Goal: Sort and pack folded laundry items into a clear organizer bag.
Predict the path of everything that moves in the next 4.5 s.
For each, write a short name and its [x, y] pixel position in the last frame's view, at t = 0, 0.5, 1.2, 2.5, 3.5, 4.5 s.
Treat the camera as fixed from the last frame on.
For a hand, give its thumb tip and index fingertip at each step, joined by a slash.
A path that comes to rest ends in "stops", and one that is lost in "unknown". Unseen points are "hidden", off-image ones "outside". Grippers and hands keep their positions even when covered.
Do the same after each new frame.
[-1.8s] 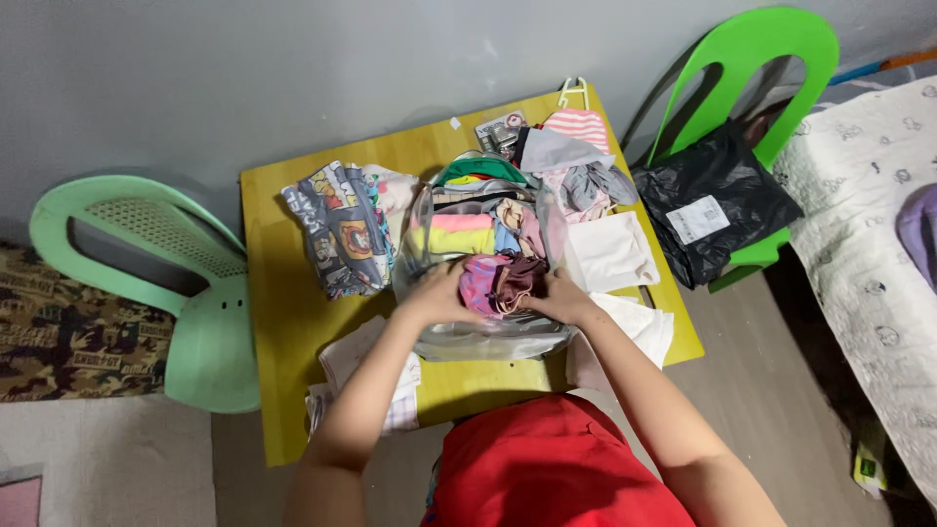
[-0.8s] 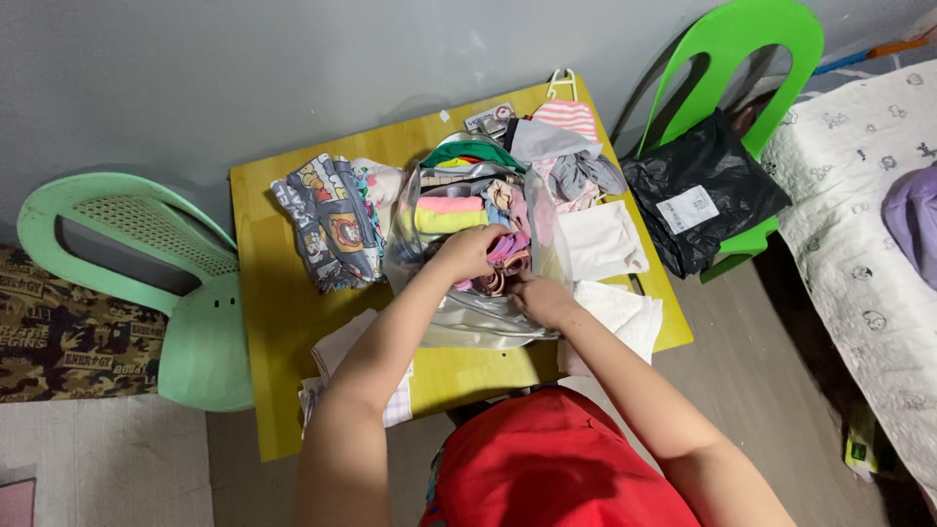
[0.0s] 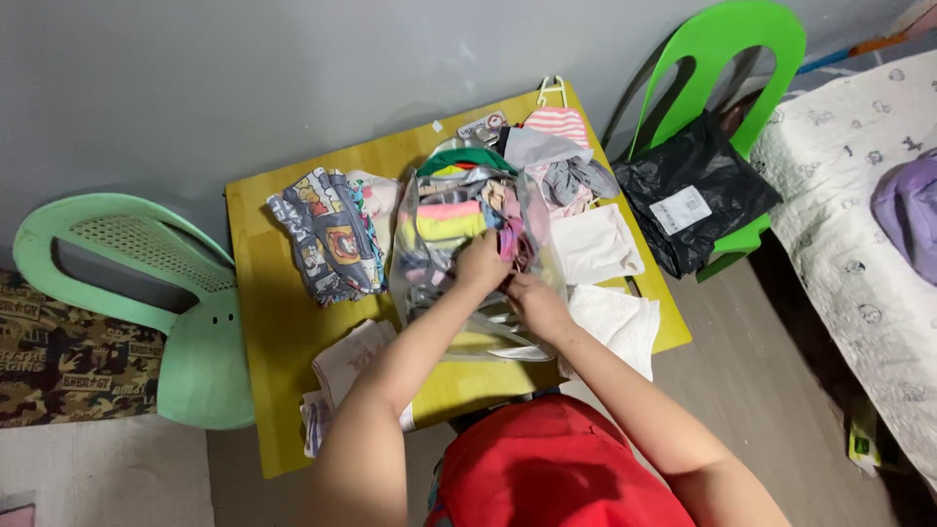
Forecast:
clear organizer bag: [471, 249] [471, 269] [467, 263] [479, 261] stops
maroon and pink garment bundle: [511, 249] [509, 294] [499, 295] [526, 267] [497, 292] [488, 289]
left hand: [508, 260]/[496, 242] [501, 306]/[509, 277] [515, 290]/[505, 280] [518, 281]/[515, 254] [476, 298]/[477, 269] [463, 301]/[462, 298]
right hand: [509, 302]/[509, 296] [486, 269]/[484, 260] [478, 253]/[470, 243] [539, 284]/[539, 280] [498, 302]/[483, 289] [497, 305]/[480, 274]

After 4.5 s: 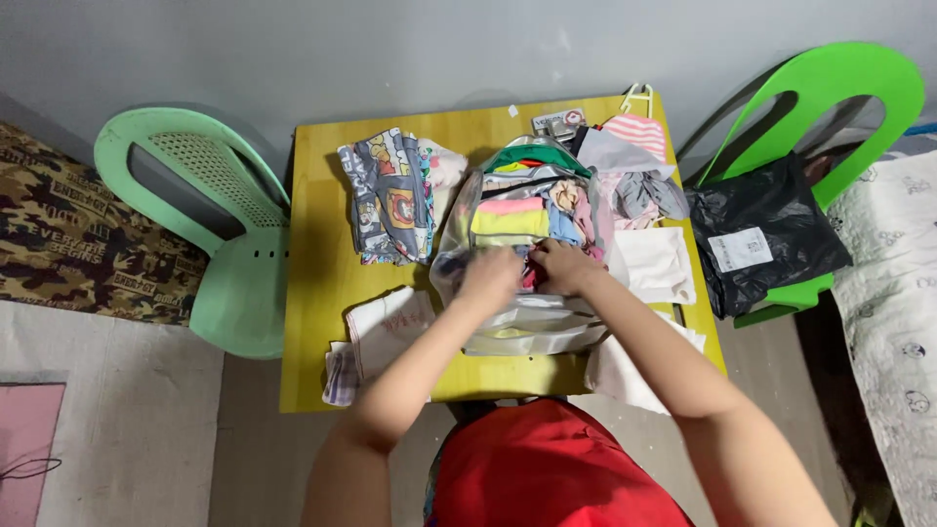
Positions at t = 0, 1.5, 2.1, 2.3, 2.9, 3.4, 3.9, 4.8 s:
maroon and pink garment bundle: [539, 271] [535, 240] [547, 262] [547, 262] [547, 262] [578, 259] [559, 235] [547, 219]
left hand: [511, 276]/[511, 274] [544, 302]/[531, 295] [485, 255]/[453, 227] [489, 246]/[457, 230] [518, 240]/[494, 217] [577, 278]/[567, 245] [543, 223]/[524, 194] [489, 225]/[474, 194]
right hand: [543, 288]/[533, 254] [536, 251]/[532, 234] [577, 246]/[604, 228] [571, 244]/[612, 222] [599, 244]/[604, 230] [604, 253]/[618, 220] [608, 255]/[613, 232] [561, 243]/[567, 209]

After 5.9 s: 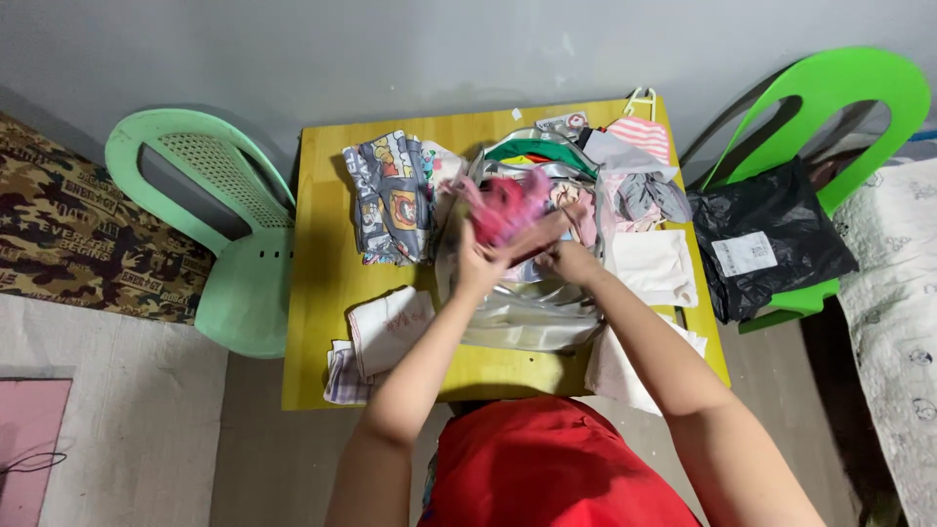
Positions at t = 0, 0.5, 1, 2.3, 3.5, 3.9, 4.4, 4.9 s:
clear organizer bag: [524, 242] [527, 246] [520, 243] [527, 246] [537, 242] [540, 241] [536, 245] [542, 250]
maroon and pink garment bundle: [508, 209] [549, 301] [538, 277] [527, 281] stops
dusty pink garment: [586, 220] [586, 220] [586, 220] [586, 220] [586, 220] [598, 214] [596, 216] [545, 158]
beige and blue garment bundle: [565, 202] [565, 202] [565, 202] [565, 202] [565, 202] [590, 191] [587, 206] [548, 203]
left hand: [516, 248]/[483, 206] [538, 318]/[531, 286] [519, 278]/[512, 257] [507, 246]/[506, 248] [578, 215]/[558, 199] [602, 217]/[570, 187] [594, 212]/[575, 191] [502, 173]/[502, 156]
right hand: [541, 262]/[540, 261] [551, 249]/[550, 256] [569, 304]/[563, 280] [554, 274]/[552, 256] [596, 249]/[630, 220] [618, 246]/[617, 230] [611, 243]/[623, 231] [624, 235]/[638, 216]

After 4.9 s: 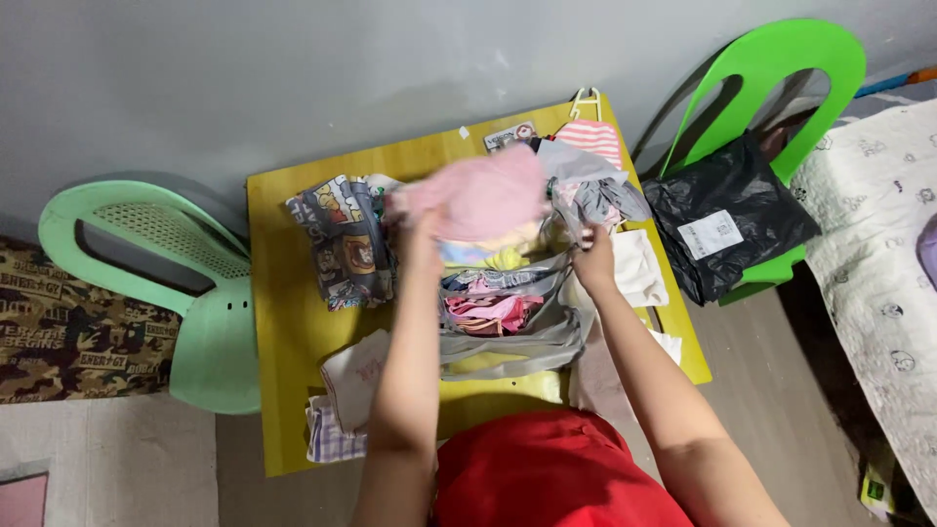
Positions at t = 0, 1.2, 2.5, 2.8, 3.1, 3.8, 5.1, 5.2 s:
clear organizer bag: [501, 271] [498, 267] [498, 267] [498, 267] [494, 275] [476, 266] stops
dusty pink garment: [476, 193] [359, 302] [348, 315] stops
beige and blue garment bundle: [483, 244] [360, 341] [327, 367] stops
folded yellow cloth: [505, 259] [439, 252] [489, 251] [491, 249] [475, 250] stops
folded bright pink cloth: hidden [458, 226] [477, 233] [486, 233] [440, 224] stops
left hand: [438, 213]/[435, 195] [333, 320]/[307, 320] [457, 235]/[456, 235] [479, 231]/[475, 232] [451, 243]/[427, 224] [441, 275]/[437, 273] [471, 345]/[473, 315] [472, 339]/[472, 321]
right hand: [574, 246]/[585, 225] [479, 258]/[466, 237] [525, 251]/[521, 249] [526, 244]/[520, 224] [537, 230]/[559, 225] [517, 257]/[509, 250] [497, 334]/[486, 326] [501, 336]/[480, 328]

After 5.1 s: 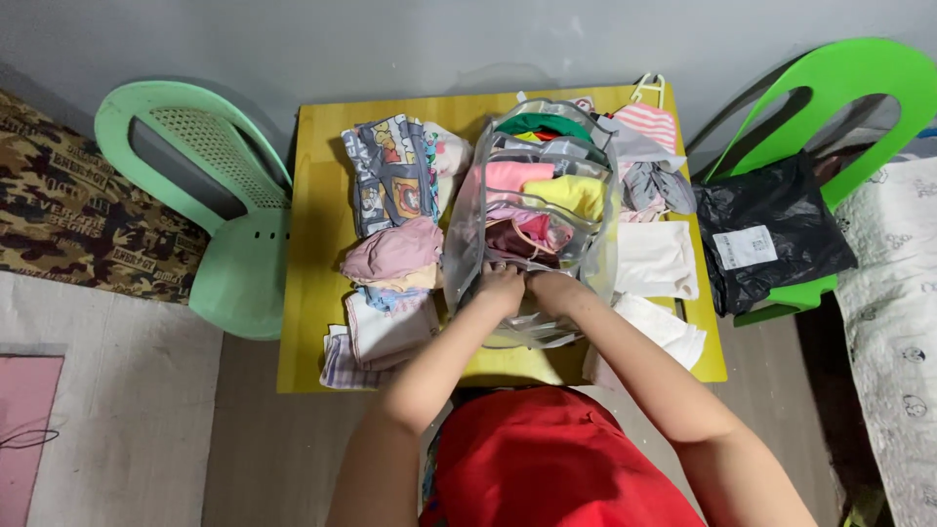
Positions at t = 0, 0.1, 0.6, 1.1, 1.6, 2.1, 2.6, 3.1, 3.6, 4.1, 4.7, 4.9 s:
dusty pink garment: [392, 250] [392, 250] [413, 241] [415, 253] [481, 218] [496, 250] [529, 226] [535, 298] [519, 292] [534, 297] [516, 277] [516, 277]
beige and blue garment bundle: [401, 287] [401, 287] [401, 287] [401, 287] [401, 287] [401, 287] [401, 287] [401, 287] [401, 287] [401, 287] [415, 264] [413, 267]
left hand: [511, 306]/[519, 278] [513, 300]/[516, 282] [400, 244]/[376, 235] [408, 262]/[398, 251] [454, 245]/[450, 196] [491, 251]/[505, 249] [522, 253]/[524, 228] [509, 282]/[528, 273] [505, 290]/[509, 286] [525, 275]/[525, 273] [413, 239]/[407, 234] [410, 248]/[397, 244]
right hand: [541, 300]/[530, 291] [545, 303]/[524, 291] [548, 310]/[524, 261] [551, 305]/[523, 251] [550, 309]/[526, 250] [539, 301]/[522, 254] [540, 312]/[523, 258] [537, 299]/[532, 261] [538, 318]/[527, 254] [538, 315]/[534, 256] stops

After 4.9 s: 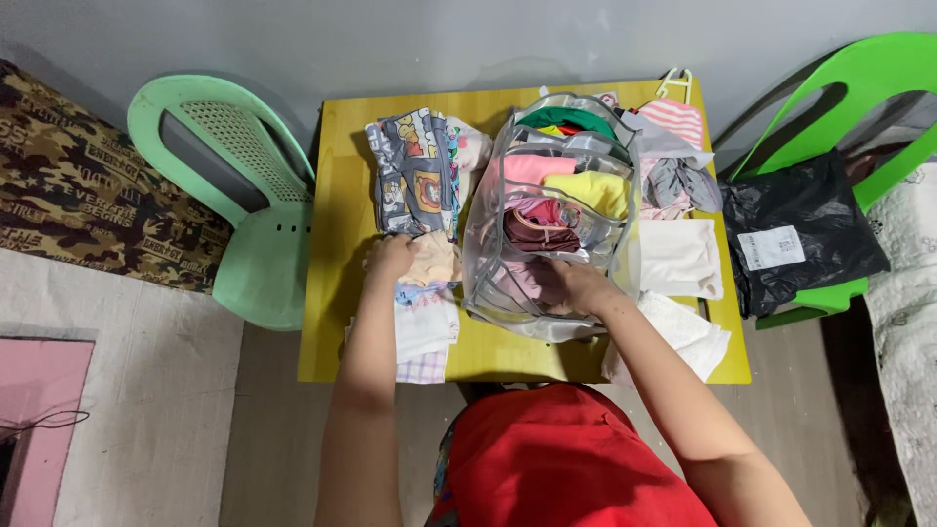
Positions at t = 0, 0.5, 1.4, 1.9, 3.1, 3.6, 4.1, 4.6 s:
beige and blue garment bundle: [425, 265] [426, 268] [414, 207] [506, 208] [569, 255] [558, 263] [574, 265] [566, 267]
left hand: [422, 246]/[409, 241] [438, 256]/[421, 258] [403, 223]/[415, 194] [460, 225]/[479, 194] [523, 284]/[528, 265] [526, 268]/[527, 268] [555, 277]/[553, 265] [544, 294]/[550, 276]
right hand: [551, 316]/[548, 253] [545, 308]/[552, 251] [551, 299]/[553, 245] [559, 293]/[547, 254] [560, 294]/[564, 234] [574, 269]/[568, 236] [571, 249]/[558, 231] [570, 258]/[560, 253]

